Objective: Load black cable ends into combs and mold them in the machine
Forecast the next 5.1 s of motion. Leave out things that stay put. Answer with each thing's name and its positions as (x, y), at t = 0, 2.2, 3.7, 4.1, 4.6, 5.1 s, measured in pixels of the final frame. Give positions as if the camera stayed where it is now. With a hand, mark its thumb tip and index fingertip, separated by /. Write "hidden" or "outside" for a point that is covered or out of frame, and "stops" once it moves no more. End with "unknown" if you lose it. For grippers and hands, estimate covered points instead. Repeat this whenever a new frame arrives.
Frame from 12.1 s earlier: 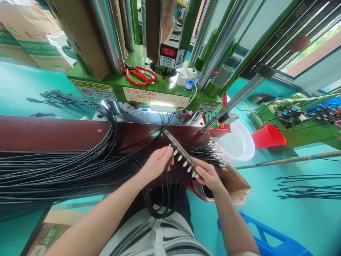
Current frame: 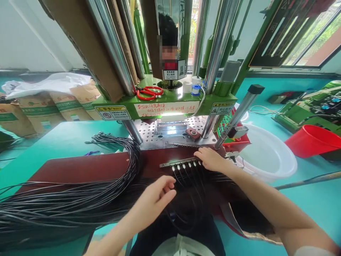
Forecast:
metal cable comb: (180, 163) (175, 126) hidden hidden hidden hidden
small bunch of black cables with metal plugs: (189, 188) (177, 148) (176, 152) (176, 152) (175, 150) (177, 149)
right hand: (205, 159)/(197, 157) (184, 126)/(184, 127) (178, 126)/(176, 127) (176, 125)/(174, 127) (175, 129)/(175, 126) (175, 126)/(176, 126)

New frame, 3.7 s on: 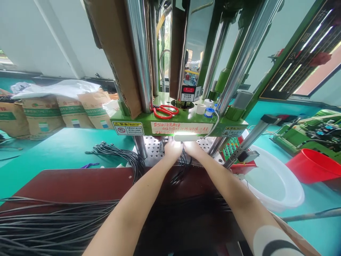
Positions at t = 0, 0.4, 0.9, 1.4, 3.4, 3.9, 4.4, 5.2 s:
left hand: (179, 143)/(178, 142) (179, 143)/(179, 146) (179, 143)/(179, 141) (178, 143)/(176, 141) (121, 240)/(112, 228) unknown
right hand: (184, 143)/(182, 144) (182, 142)/(180, 143) (181, 146)/(181, 143) (181, 143)/(181, 142) (243, 238)/(240, 227) (238, 230)/(237, 222) stops

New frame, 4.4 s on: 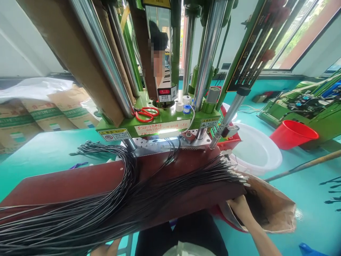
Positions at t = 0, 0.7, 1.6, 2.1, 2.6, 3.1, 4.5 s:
handful of black cables with metal plugs: hidden hidden hidden hidden (189, 176) (200, 179) (197, 180)
left hand: (121, 227)/(115, 230) (121, 224)/(115, 220) (184, 191)/(181, 176) (182, 176)/(180, 175) (180, 180)/(180, 177) (185, 183)/(184, 183) (189, 189)/(186, 195)
right hand: (225, 194)/(226, 189) (225, 194)/(226, 188) (231, 198)/(229, 187) (228, 233)/(214, 212) (212, 178)/(205, 164) (227, 173)/(217, 170) (217, 179)/(206, 171)

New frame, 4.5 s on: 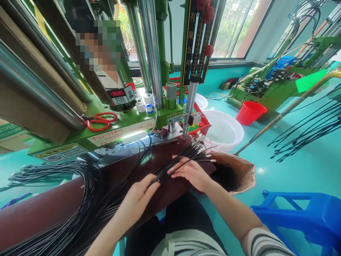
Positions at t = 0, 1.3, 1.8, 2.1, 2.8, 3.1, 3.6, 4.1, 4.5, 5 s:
handful of black cables with metal plugs: (166, 171) (196, 144) (197, 144) (200, 144) (205, 145) (203, 142) (204, 153) (196, 159) (189, 193) (179, 182)
left hand: (159, 183)/(158, 189) (199, 146)/(198, 149) (197, 144)/(195, 148) (199, 146)/(196, 153) (212, 149)/(210, 152) (207, 145)/(208, 146) (194, 169)/(186, 175) (121, 218)/(115, 220) (178, 221)/(177, 192) (183, 176)/(187, 183)
right hand: (183, 165)/(174, 161) (204, 139)/(203, 138) (208, 135)/(211, 136) (210, 135)/(208, 131) (213, 137)/(205, 137) (207, 143)/(204, 151) unknown

